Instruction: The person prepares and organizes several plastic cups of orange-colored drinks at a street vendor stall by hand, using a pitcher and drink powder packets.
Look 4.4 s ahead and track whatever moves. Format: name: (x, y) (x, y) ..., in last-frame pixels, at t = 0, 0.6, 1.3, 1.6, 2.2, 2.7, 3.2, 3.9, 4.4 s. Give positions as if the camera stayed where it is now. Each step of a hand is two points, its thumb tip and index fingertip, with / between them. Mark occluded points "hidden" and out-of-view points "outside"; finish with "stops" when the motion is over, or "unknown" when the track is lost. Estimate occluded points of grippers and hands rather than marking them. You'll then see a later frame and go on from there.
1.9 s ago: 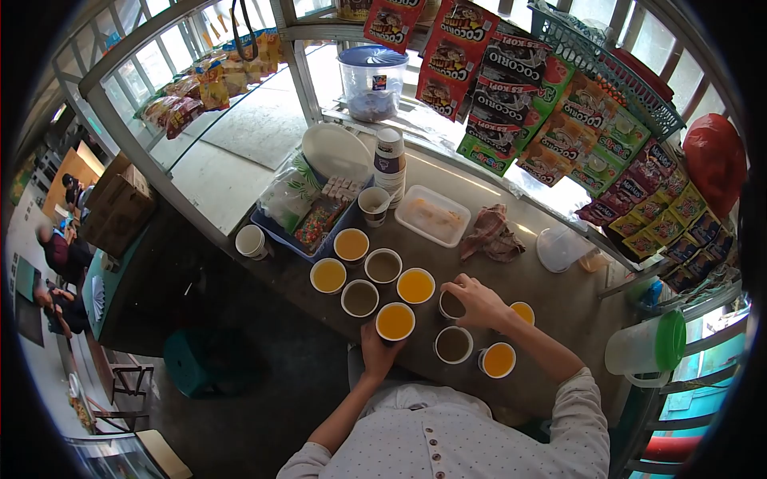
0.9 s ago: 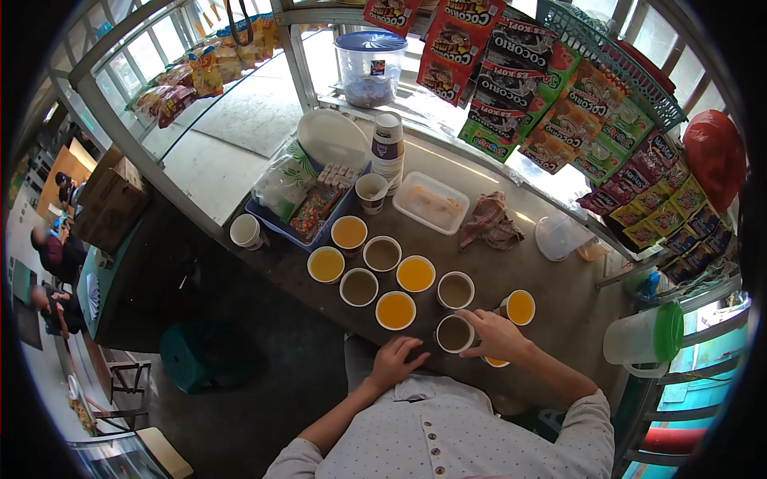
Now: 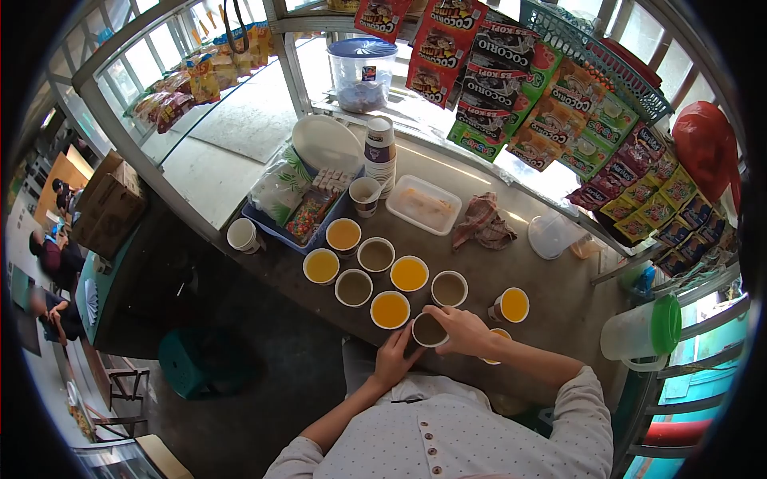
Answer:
paper cup of orange drink: (495, 345) (495, 345) (495, 345) (495, 345) (495, 348) (493, 346) (474, 349) (462, 346) (461, 344)
paper cup of orange drink: (512, 305) (512, 305) (512, 305) (512, 305) (512, 306) (511, 305) (503, 307) (480, 309) (477, 308)
left hand: (424, 349)/(412, 322) (425, 353)/(409, 327) (435, 425)/(422, 409) (455, 433)/(446, 420) (508, 366)/(479, 345) (501, 355)/(483, 338) (484, 359)/(463, 341) (474, 355)/(452, 340) (473, 351)/(450, 340)
right hand: (440, 352)/(429, 310) (436, 353)/(423, 308) (514, 374)/(527, 333) (535, 360)/(551, 326) (516, 330)/(523, 294) (506, 323)/(511, 299) (499, 325)/(503, 301) (479, 327)/(480, 302) (478, 327)/(478, 299)

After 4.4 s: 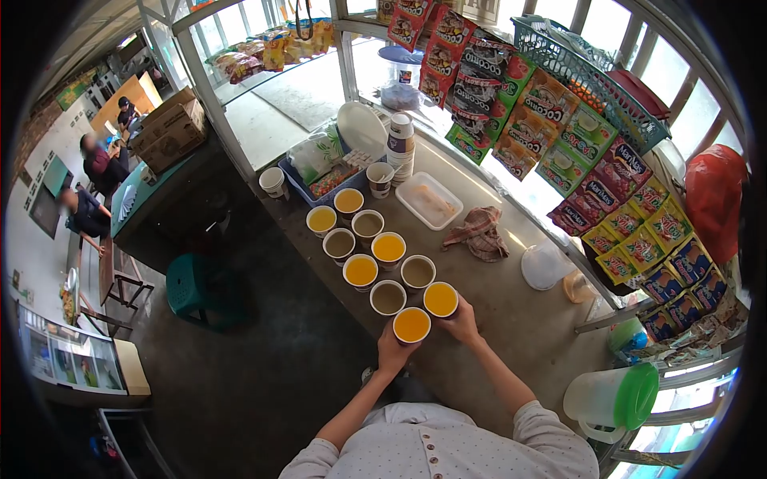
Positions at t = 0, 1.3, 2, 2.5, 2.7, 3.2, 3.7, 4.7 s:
pinkish-brown wiping cloth: (478, 234) (494, 396) (488, 375) (520, 434) (472, 386) (488, 415) (457, 410) (366, 375)
left hand: (421, 337)/(403, 318) (349, 293)/(339, 295) (352, 291)/(340, 292) (353, 291)/(341, 293) (353, 291)/(341, 293) (352, 291)/(342, 293) (358, 340)/(346, 334) (347, 340)/(354, 344)
right hand: (434, 318)/(442, 292) (483, 403)/(488, 389) (470, 380)/(480, 361) (514, 418)/(534, 408) (453, 374)/(466, 357) (493, 408)/(497, 400) (469, 402)/(471, 393) (372, 381)/(372, 361)

